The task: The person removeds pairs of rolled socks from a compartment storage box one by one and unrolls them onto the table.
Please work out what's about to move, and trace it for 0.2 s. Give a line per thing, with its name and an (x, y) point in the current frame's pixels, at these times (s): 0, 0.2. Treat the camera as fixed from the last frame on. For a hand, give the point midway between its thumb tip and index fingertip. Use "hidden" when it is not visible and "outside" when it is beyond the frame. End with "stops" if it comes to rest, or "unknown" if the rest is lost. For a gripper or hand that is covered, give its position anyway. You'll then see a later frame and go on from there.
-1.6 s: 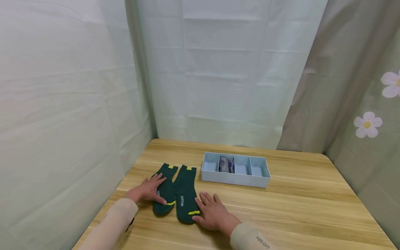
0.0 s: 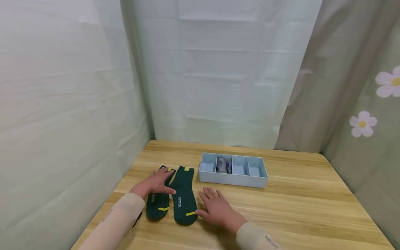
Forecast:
right hand: (191, 202) (202, 192)

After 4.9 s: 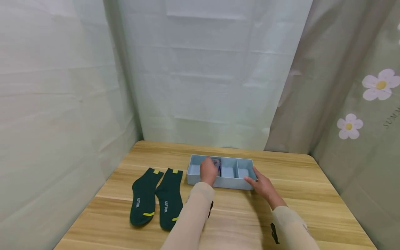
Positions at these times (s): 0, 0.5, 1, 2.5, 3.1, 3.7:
gray sock with blue marks: (216, 165) (218, 164) (217, 163) (217, 158) (216, 159) (222, 159)
left hand: (209, 166) (211, 171) (210, 169) (210, 155) (210, 151) (217, 152)

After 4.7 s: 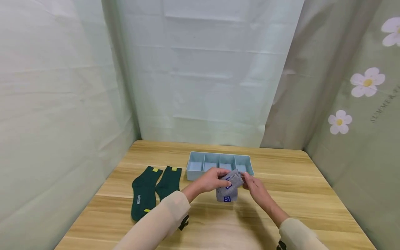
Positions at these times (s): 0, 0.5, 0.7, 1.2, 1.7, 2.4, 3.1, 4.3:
gray sock with blue marks: (229, 187) (228, 188) (228, 189) (227, 195) (225, 207) (223, 206) (223, 208) (223, 209)
left hand: (227, 180) (224, 185) (223, 184) (216, 192) (215, 202) (215, 200) (210, 196) (212, 212)
right hand: (236, 174) (229, 178) (228, 180) (227, 189) (228, 195) (220, 208) (222, 203) (220, 208)

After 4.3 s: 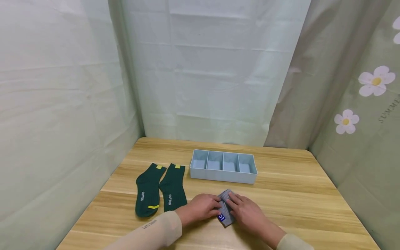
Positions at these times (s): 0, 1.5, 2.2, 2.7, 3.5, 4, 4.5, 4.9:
gray sock with blue marks: (226, 208) (232, 207) (234, 207) (236, 205) (241, 204) stops
right hand: (222, 206) (236, 198) (239, 195) (248, 190) (257, 189) (256, 190) (261, 185) (255, 191)

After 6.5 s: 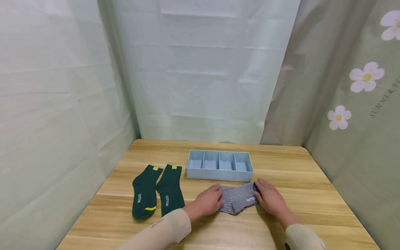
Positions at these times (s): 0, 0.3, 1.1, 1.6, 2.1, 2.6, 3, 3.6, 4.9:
gray sock with blue marks: (238, 198) (237, 197) (244, 197) (248, 198) (250, 199) (253, 200) (251, 197) (254, 198) (264, 196)
left hand: (216, 198) (216, 200) (221, 197) (231, 201) (233, 201) (235, 200) (240, 205) (244, 203) (244, 202)
right hand: (250, 188) (249, 192) (260, 198) (259, 200) (262, 206) (266, 212) (251, 204) (253, 212) (260, 196)

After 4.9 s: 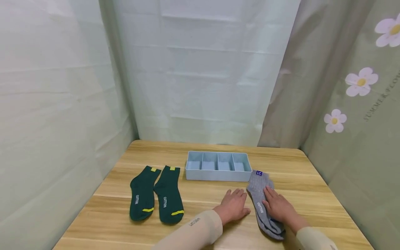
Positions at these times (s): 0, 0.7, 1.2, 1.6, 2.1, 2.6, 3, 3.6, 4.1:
gray sock with blue marks: (261, 197) (265, 198) (265, 198) (264, 198) (265, 198) (267, 199) (268, 200) (275, 200) (291, 206)
right hand: (258, 197) (265, 193) (265, 194) (264, 195) (264, 194) (268, 192) (270, 192) (278, 195) (293, 203)

